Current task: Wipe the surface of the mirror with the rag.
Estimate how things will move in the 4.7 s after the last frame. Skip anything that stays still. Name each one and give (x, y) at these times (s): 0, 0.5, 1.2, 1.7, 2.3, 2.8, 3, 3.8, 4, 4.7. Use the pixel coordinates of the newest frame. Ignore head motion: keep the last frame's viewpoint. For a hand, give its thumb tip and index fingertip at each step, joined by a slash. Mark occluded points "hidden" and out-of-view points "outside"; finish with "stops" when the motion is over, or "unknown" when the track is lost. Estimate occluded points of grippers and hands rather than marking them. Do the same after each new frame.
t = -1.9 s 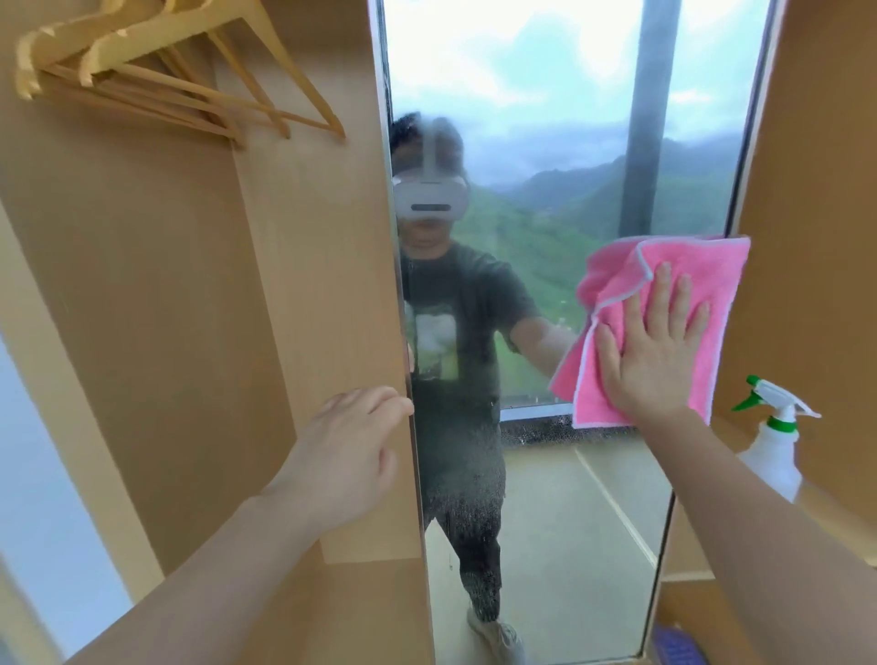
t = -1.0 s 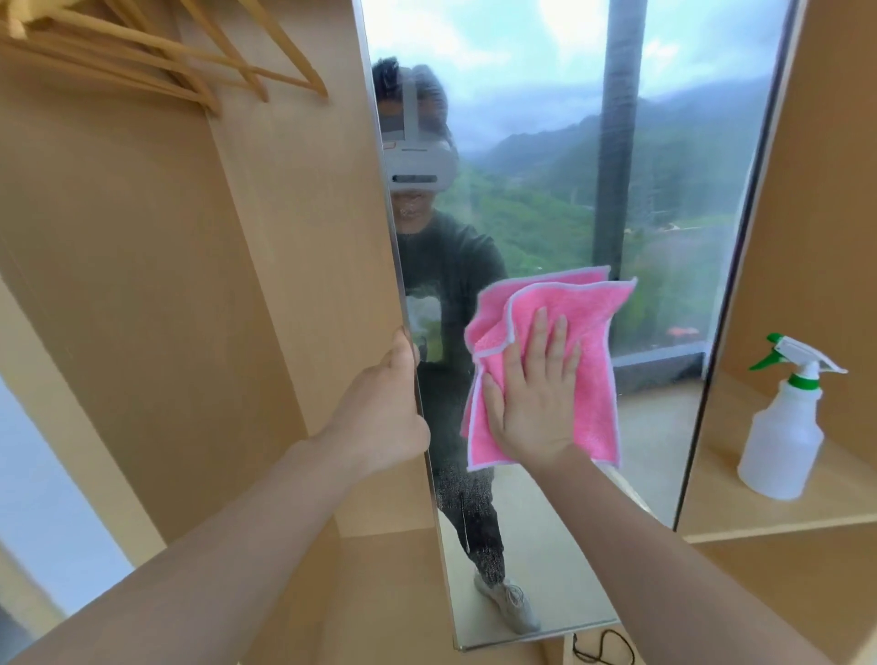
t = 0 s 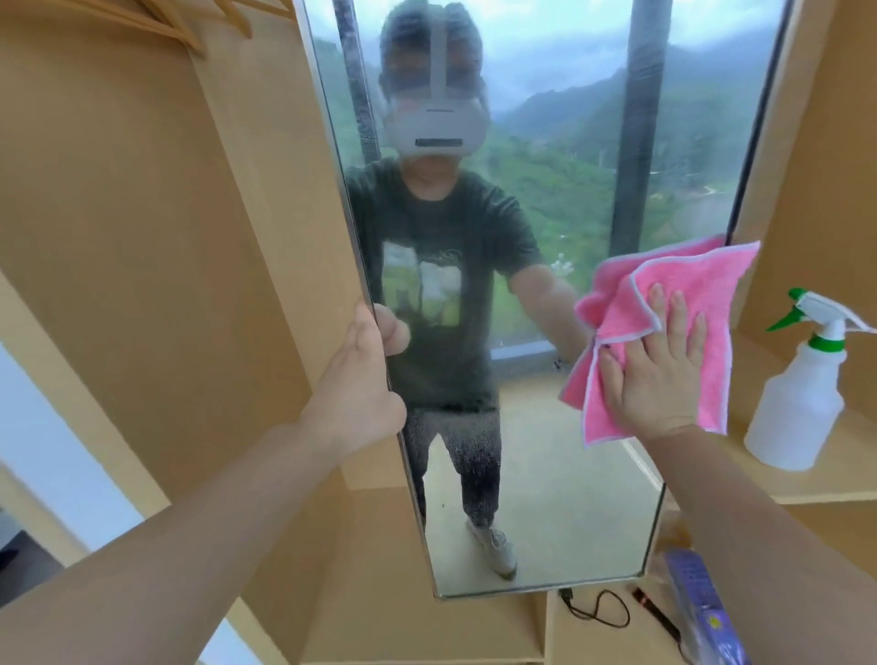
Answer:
pink cleaning rag: (669, 340) (642, 365) (459, 419) (590, 424) (639, 466) (474, 493) (504, 498) (612, 537) (545, 548) (569, 557)
left hand: (378, 397)/(383, 316) (385, 422)/(393, 342) (395, 419)/(380, 350) (413, 408)/(385, 349) (431, 499)/(412, 446) (419, 525)/(434, 476) (431, 512)/(426, 490) (424, 587)/(443, 535) (427, 592)/(445, 545) (430, 592)/(450, 539)
right hand: (613, 341)/(632, 292) (584, 350)/(616, 314) (408, 428)/(411, 387) (540, 420)/(551, 374) (601, 450)/(631, 411) (424, 507)/(419, 471) (458, 510)/(456, 468) (582, 529)/(605, 493) (506, 546)/(521, 508) (537, 556)/(545, 524)

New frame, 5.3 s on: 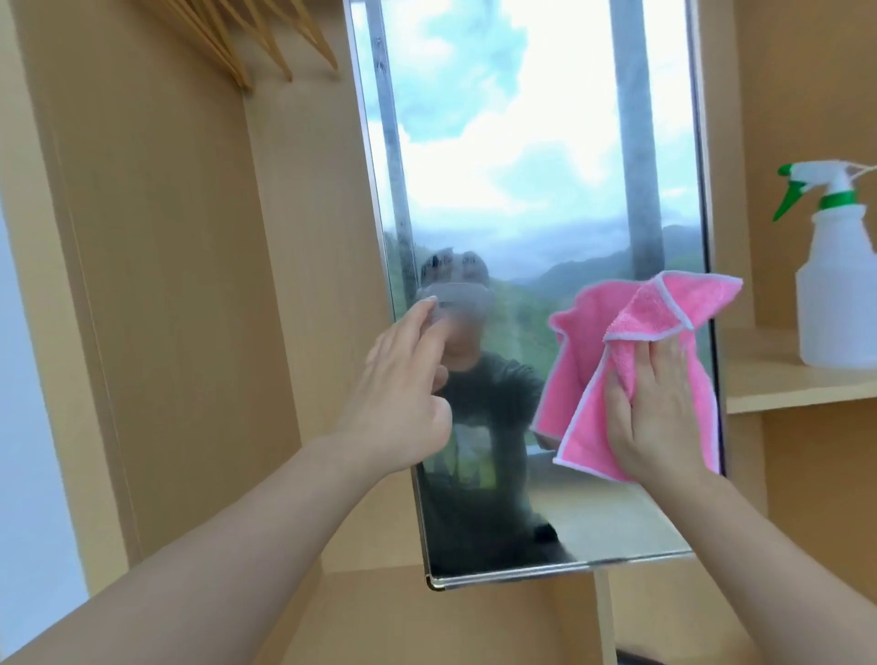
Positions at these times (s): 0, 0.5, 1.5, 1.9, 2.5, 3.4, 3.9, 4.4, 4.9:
pink cleaning rag: (651, 373) outside outside outside outside outside outside outside outside
left hand: (425, 398)/(459, 320) outside outside outside outside outside outside outside outside
right hand: (616, 367)/(618, 320) outside outside outside outside outside outside outside outside

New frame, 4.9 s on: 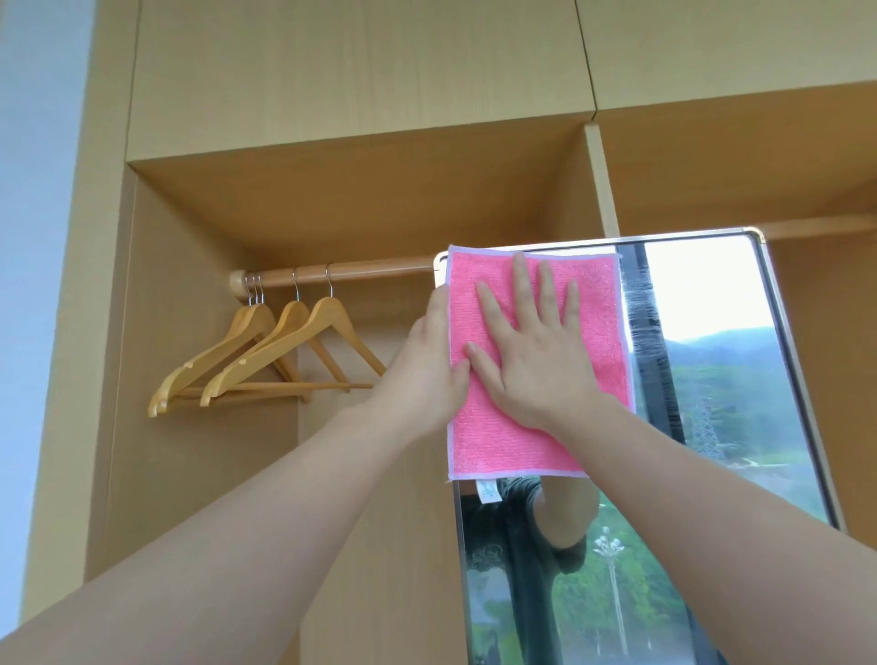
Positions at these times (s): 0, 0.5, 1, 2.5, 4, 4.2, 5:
pink cleaning rag: (537, 362) (541, 358) (652, 352) (548, 484) (567, 536) (552, 574) (784, 598)
left hand: (467, 350)/(457, 278) (459, 413)/(440, 321) (476, 423)/(461, 332) (481, 481)/(455, 378) (481, 502)/(443, 389) (475, 499)/(440, 387) (480, 620)/(448, 489)
right hand: (469, 340)/(483, 283) (456, 339)/(458, 287) (588, 311)/(598, 255) (479, 465)/(471, 405) (494, 509)/(507, 439) (474, 552)/(472, 482) (714, 562)/(723, 490)

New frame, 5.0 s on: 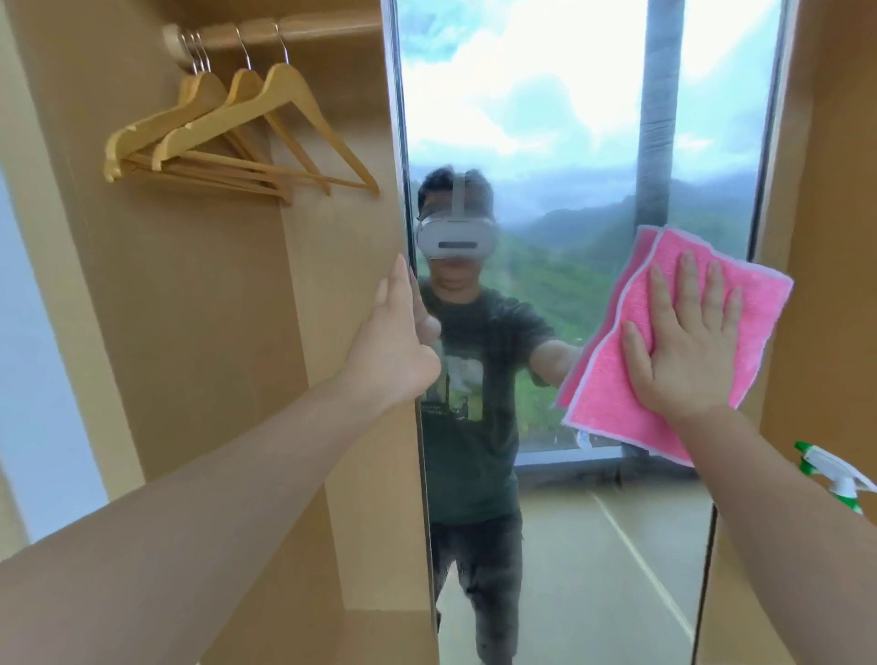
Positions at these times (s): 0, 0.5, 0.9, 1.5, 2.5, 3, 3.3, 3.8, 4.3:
pink cleaning rag: (678, 343) (688, 375) (600, 407) (489, 446) (669, 547) (530, 559) (487, 573) (661, 622) (664, 625)
left hand: (421, 350)/(397, 250) (410, 442)/(442, 369) (415, 475)/(442, 410) (432, 467)/(426, 377) (432, 597)/(435, 532) (438, 617)/(424, 522) (447, 621)/(440, 533) (456, 638)/(444, 569) outside/(416, 621)
right hand: (630, 318)/(659, 262) (656, 346)/(693, 294) (561, 382)/(596, 334) (432, 443)/(436, 386) (640, 519)/(683, 473) (479, 553)/(505, 498) (437, 577)/(431, 528) (621, 601)/(641, 551) (633, 602)/(663, 560)

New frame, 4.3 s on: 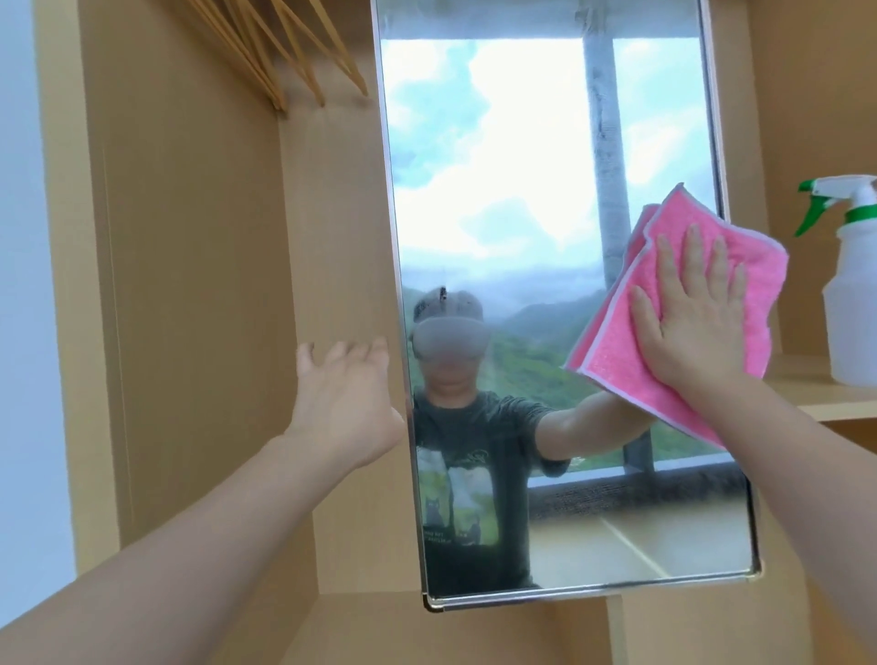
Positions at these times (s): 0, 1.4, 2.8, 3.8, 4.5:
pink cleaning rag: (685, 315) (696, 400) (629, 523) (537, 531) (699, 496)
left hand: (382, 401)/(382, 338) (411, 473)/(431, 362) (416, 494)/(447, 416) (412, 497)/(449, 419) (407, 475)/(433, 385)
right hand: (641, 284)/(668, 234) (647, 383)/(663, 325) (577, 521)/(570, 462) (482, 524)/(513, 466) (663, 463)/(711, 417)

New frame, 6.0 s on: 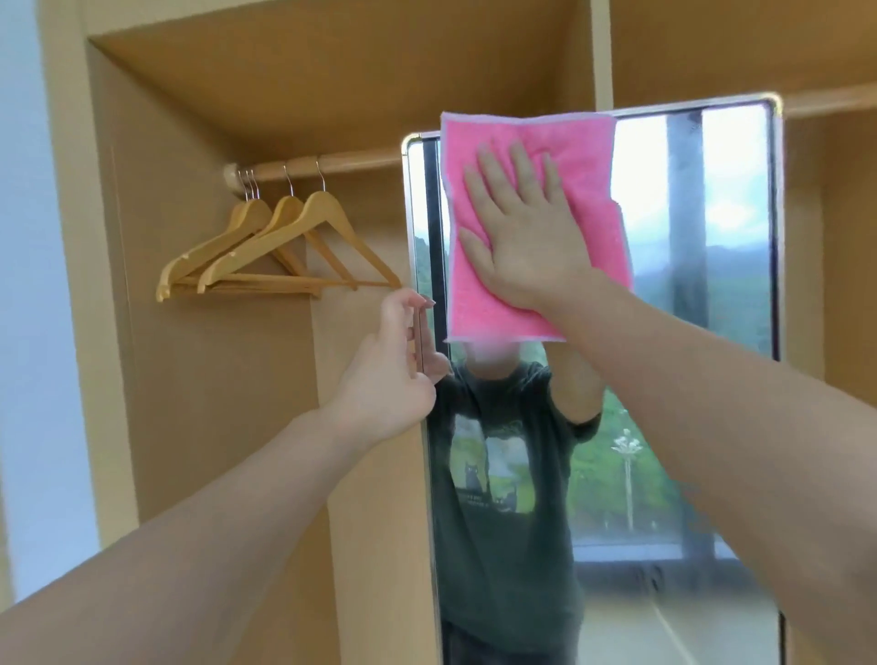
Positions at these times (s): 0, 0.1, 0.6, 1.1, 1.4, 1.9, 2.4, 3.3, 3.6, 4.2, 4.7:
pink cleaning rag: (532, 228) (501, 286) (581, 498) (598, 302) (524, 311) (522, 371) (502, 417) (425, 472) (447, 488) (441, 450) (432, 381)
left hand: (419, 378)/(429, 304) (428, 382)/(436, 309) (423, 390)/(436, 316) (407, 374)/(428, 296) (426, 325)/(448, 240) (510, 304)/(495, 328) (463, 289)/(457, 313) (464, 319)/(449, 340) (455, 318)/(436, 332) (443, 329)/(439, 341) (415, 364)/(421, 338)
right hand: (467, 222)/(476, 163) (440, 285)/(443, 227) (527, 504)/(507, 451) (548, 273)/(556, 218) (506, 274)/(507, 202) (502, 386)/(534, 256) (504, 423)/(546, 398) (438, 448)/(457, 413) (453, 461)/(472, 419) (451, 416)/(434, 387) (412, 399)/(402, 346)

